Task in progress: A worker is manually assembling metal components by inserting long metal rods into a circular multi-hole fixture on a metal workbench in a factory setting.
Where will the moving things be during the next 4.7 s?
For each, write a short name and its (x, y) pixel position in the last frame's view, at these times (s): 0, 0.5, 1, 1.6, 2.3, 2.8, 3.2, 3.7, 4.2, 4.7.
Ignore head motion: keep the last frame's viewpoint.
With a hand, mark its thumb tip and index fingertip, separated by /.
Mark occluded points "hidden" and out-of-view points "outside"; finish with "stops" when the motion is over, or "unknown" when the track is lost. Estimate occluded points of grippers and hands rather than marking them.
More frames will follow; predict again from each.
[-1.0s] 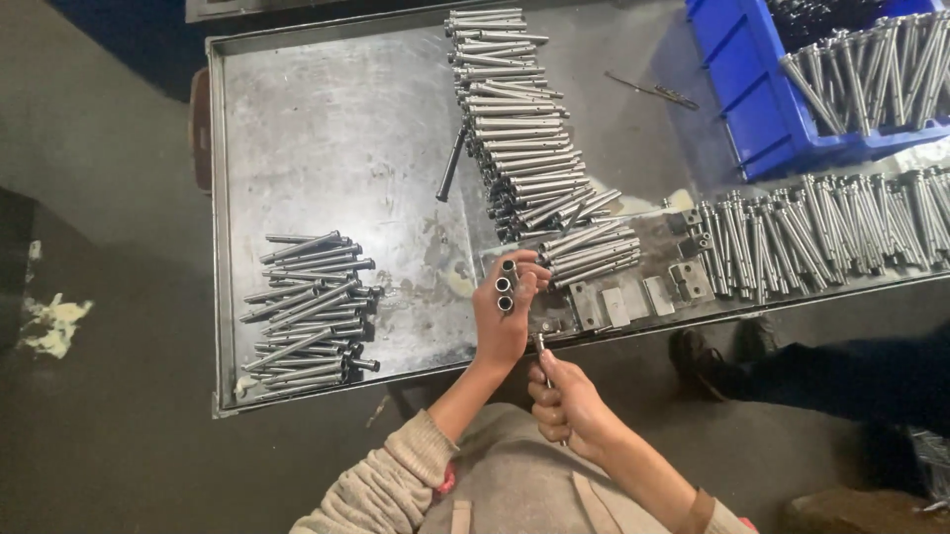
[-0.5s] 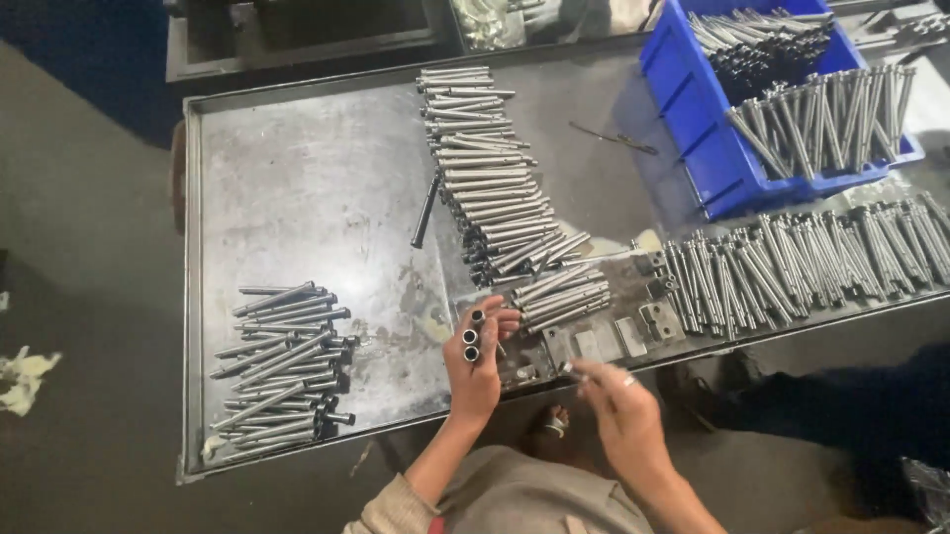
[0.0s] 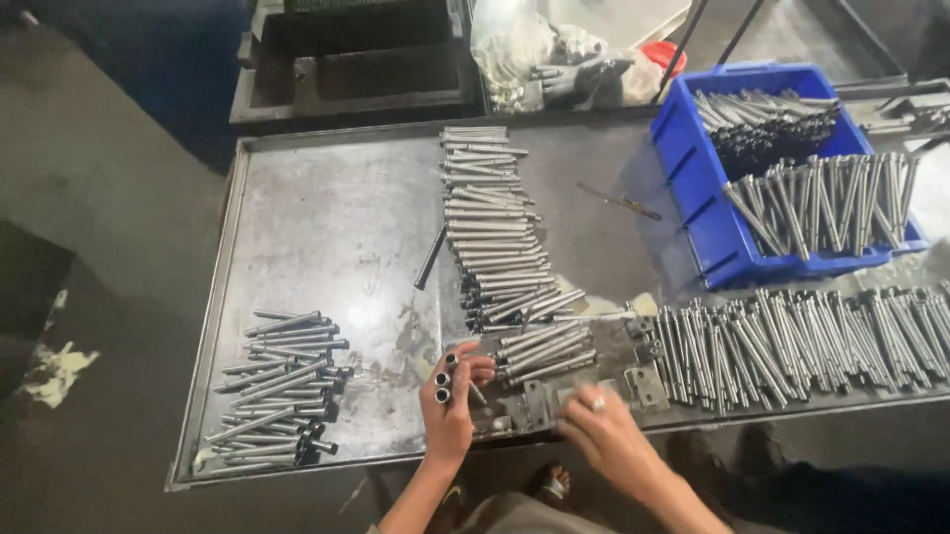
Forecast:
steel tube with collar: (442, 395) (438, 412) (493, 460) (492, 480) (650, 397) hidden hidden hidden hidden hidden
handful of steel tubes: (447, 371) (447, 384) (431, 396) (440, 381) (453, 377) (473, 389) (477, 464) (480, 456) (484, 478) (487, 472)
small metal pin: (477, 393) (470, 389) (462, 404) (462, 403) (466, 400) (451, 401) (437, 402) (441, 399) (445, 397) (449, 395)
left hand: (464, 364)/(479, 346) (465, 387)/(477, 347) (452, 376)/(482, 373) (440, 382)/(483, 370) (444, 380)/(479, 350) (454, 398)/(492, 350) (431, 383)/(478, 364) (434, 378)/(485, 369) (437, 374)/(487, 367) (438, 370)/(486, 367)
right hand: (562, 423)/(570, 424) (725, 325)/(762, 306) (498, 443)/(492, 475) (497, 478)/(496, 483) (653, 391)/(648, 391) (502, 406)/(502, 387) (478, 447)/(472, 483) (480, 440)/(465, 466) (480, 438)/(471, 470) (494, 469)/(480, 463)

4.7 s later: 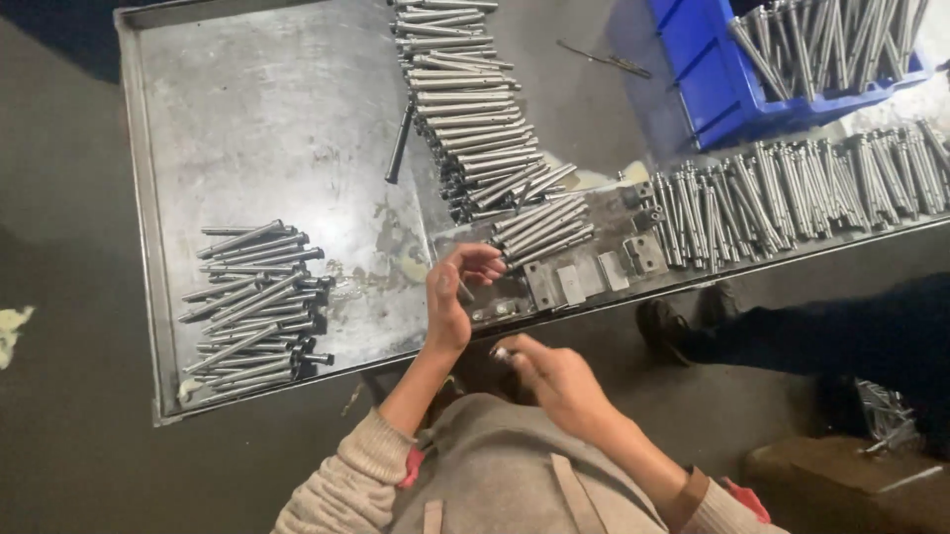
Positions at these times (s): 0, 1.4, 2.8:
handful of steel tubes: (512, 362) (584, 314) (501, 352)
right hand: (521, 358)/(503, 355) (571, 320)/(580, 321) (491, 340)/(489, 374)

